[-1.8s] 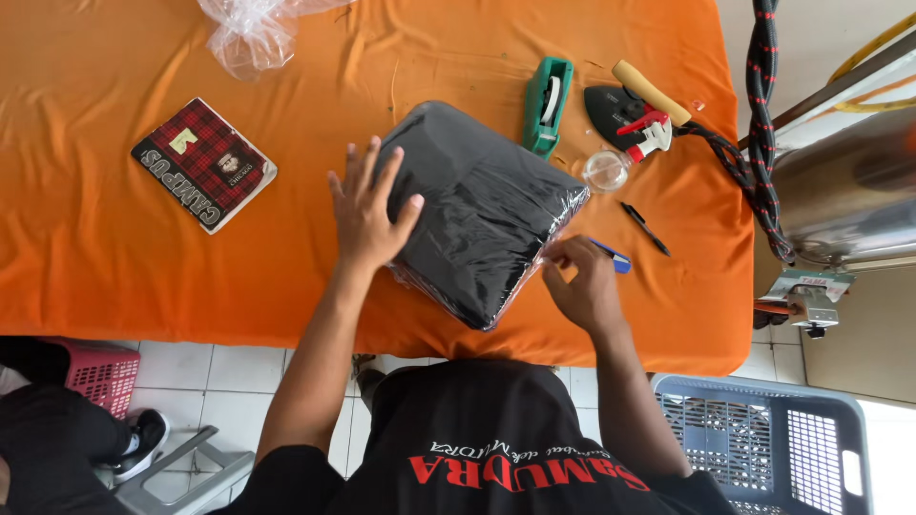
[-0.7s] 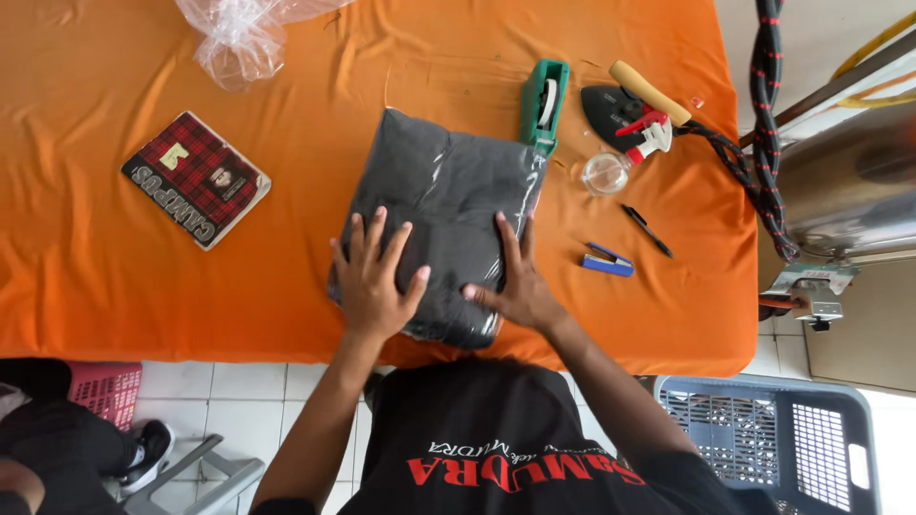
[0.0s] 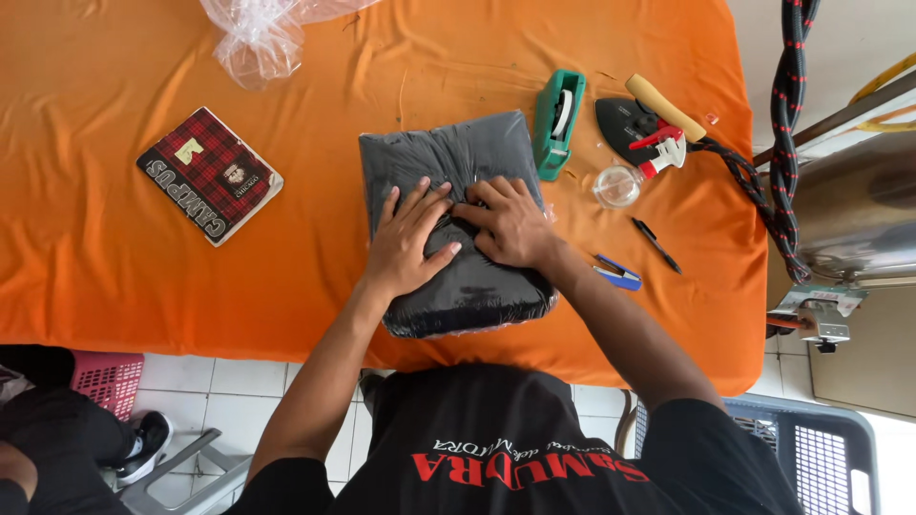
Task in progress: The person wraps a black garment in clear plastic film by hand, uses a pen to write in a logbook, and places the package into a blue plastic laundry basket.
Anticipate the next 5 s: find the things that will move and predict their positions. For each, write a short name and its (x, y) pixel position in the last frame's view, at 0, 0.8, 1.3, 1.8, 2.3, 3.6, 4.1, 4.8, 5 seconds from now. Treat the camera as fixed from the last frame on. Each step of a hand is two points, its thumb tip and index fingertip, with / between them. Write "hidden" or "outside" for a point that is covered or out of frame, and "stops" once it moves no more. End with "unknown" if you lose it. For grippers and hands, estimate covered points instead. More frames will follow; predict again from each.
left hand: (463, 251)/(454, 211) (464, 253)/(453, 222) (463, 253)/(453, 232) (453, 235)/(446, 231) (456, 237)/(447, 211) (445, 212)/(431, 169) (447, 209)/(432, 166) (401, 213)/(400, 203) (373, 217)/(395, 208)
right hand: (480, 241)/(456, 222) (477, 244)/(467, 232) (483, 239)/(465, 229) (483, 240)/(459, 217) (481, 244)/(468, 233) (468, 209)/(464, 169) (466, 206)/(464, 167) (528, 210)/(529, 186) (569, 210)/(544, 193)

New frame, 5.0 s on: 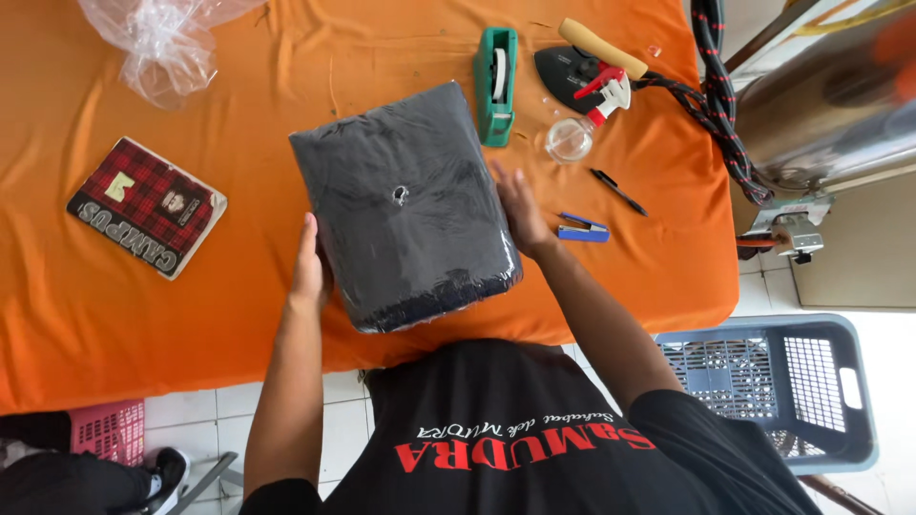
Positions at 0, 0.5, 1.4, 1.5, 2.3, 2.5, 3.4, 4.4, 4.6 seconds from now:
black garment package wrapped in clear plastic: (406, 206) (395, 205) (391, 210) (391, 211) (387, 166) (384, 167) (378, 148) (380, 138) (378, 137)
left hand: (316, 219)/(340, 205) (308, 202)/(323, 211) (295, 259)/(319, 246) (290, 282)/(320, 257) (323, 256)/(331, 232) (331, 260)/(325, 236) (422, 281)/(427, 252) (424, 257)/(430, 237) (423, 255)/(431, 239)
right hand: (517, 173)/(492, 159) (488, 213)/(485, 203) (498, 233)/(487, 249) (500, 230)/(483, 252) (488, 267)/(484, 270) (445, 279)/(436, 274) (450, 262)/(433, 247) (449, 245)/(438, 233) (447, 242)/(437, 233)

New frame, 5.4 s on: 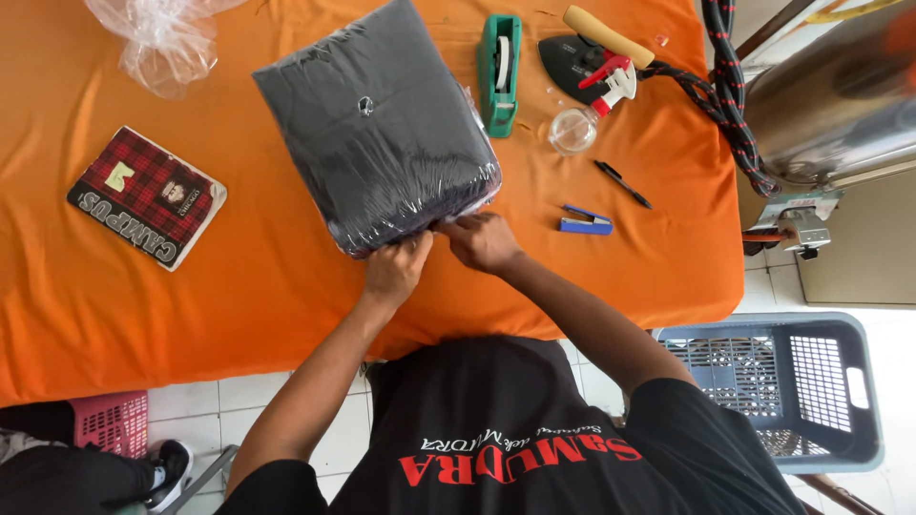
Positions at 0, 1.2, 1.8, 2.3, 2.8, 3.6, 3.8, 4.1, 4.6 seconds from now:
green tape dispenser: (499, 74) (499, 74) (509, 99) (517, 130) (520, 111) stops
left hand: (420, 252)/(429, 243) (448, 278)/(440, 238) (381, 271)/(379, 254) (389, 201)/(369, 162) (389, 205)/(365, 163) (387, 205)/(365, 164) (352, 213)/(321, 176) (327, 243)/(318, 228) (315, 219)/(314, 200)
right hand: (451, 239)/(442, 238) (556, 158)/(561, 134) (501, 154)/(532, 108) (523, 138)/(550, 114) (538, 181)/(542, 188) (531, 184)/(554, 177) (514, 169)/(517, 180) (512, 186)/(531, 146) (494, 171)/(534, 129)

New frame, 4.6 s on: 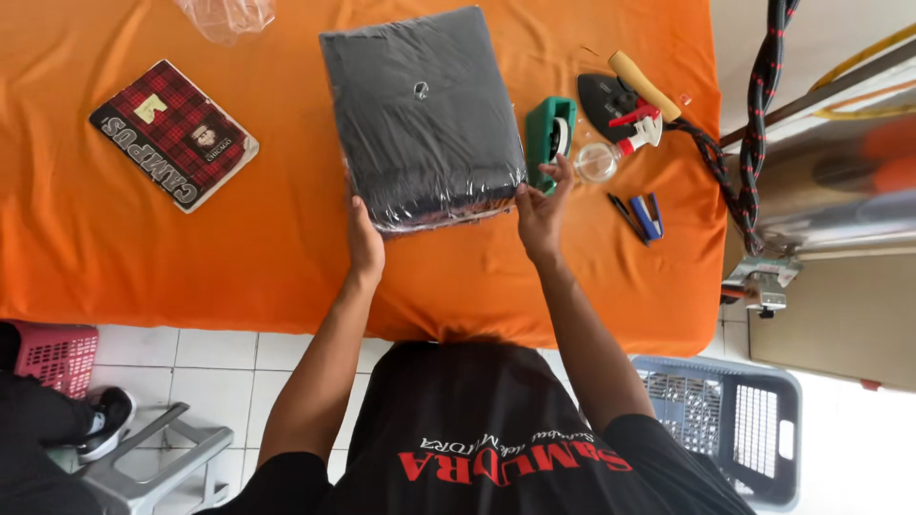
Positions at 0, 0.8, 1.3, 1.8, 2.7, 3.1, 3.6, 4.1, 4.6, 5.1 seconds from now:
black garment package wrapped in clear plastic: (425, 120) (418, 136) (411, 131) (409, 135) (408, 134) (409, 133) (406, 131) (410, 136) (410, 145) (407, 148)
left hand: (353, 194)/(351, 176) (324, 149)/(292, 97) (449, 169)/(435, 121) (453, 173)/(437, 125) (437, 171)/(447, 166) (441, 171)/(449, 168) (469, 176)/(465, 117) (493, 157)/(477, 86) (489, 156)/(470, 110) (501, 192)/(498, 104)
right hand: (526, 185)/(571, 155) (539, 146)/(611, 100) (543, 107)/(528, 106) (494, 154)/(506, 153) (476, 179)/(498, 168) (477, 157)/(491, 152) (481, 142)/(494, 138) (499, 101)/(500, 121) (500, 112)/(489, 91) (508, 96)/(501, 70)

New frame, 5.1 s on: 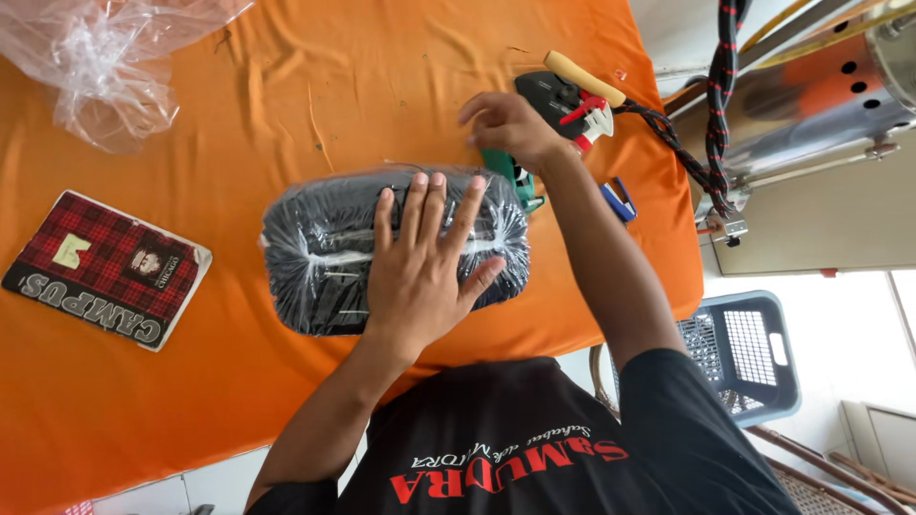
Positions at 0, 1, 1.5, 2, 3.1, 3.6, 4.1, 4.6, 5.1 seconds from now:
black garment package wrapped in clear plastic: (395, 250) (421, 237) (422, 247) stops
left hand: (508, 272)/(481, 188) (555, 262)/(512, 134) (548, 268)/(484, 189) (518, 267)/(468, 215) (505, 272)/(472, 226) (586, 336)/(578, 320) (548, 336)/(539, 342) (486, 301)/(466, 280) (507, 284)/(475, 253)
right hand: (468, 145)/(452, 119) (516, 172)/(529, 153) (541, 208)/(542, 199) (538, 214)/(549, 211) (553, 218)/(556, 199) (543, 210)/(553, 195) (536, 209)/(546, 200) (565, 211)/(564, 180) (535, 239)/(480, 238)

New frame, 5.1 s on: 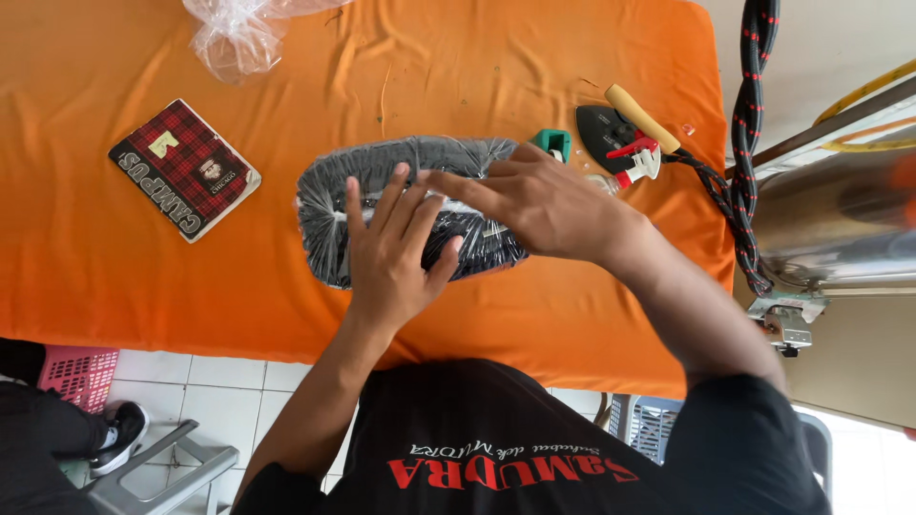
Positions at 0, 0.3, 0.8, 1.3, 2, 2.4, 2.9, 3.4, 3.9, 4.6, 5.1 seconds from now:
left hand: (461, 243)/(444, 208) (421, 249)/(415, 226) (393, 261)/(389, 257) (418, 253)/(413, 232) (437, 219)/(415, 191) (439, 222)/(414, 194) (440, 218)/(413, 198) (434, 217)/(422, 177) (427, 242)/(406, 190) (373, 238)/(356, 202) (370, 243)/(353, 207)
right hand: (489, 197)/(432, 174) (444, 229)/(372, 189) (419, 234)/(372, 239) (440, 212)/(348, 197) (445, 186)/(437, 198) (432, 183)/(403, 174) (420, 176)/(391, 167) (424, 179)/(385, 124) (556, 191)/(569, 189) (559, 234)/(573, 216) (551, 225)/(565, 220)

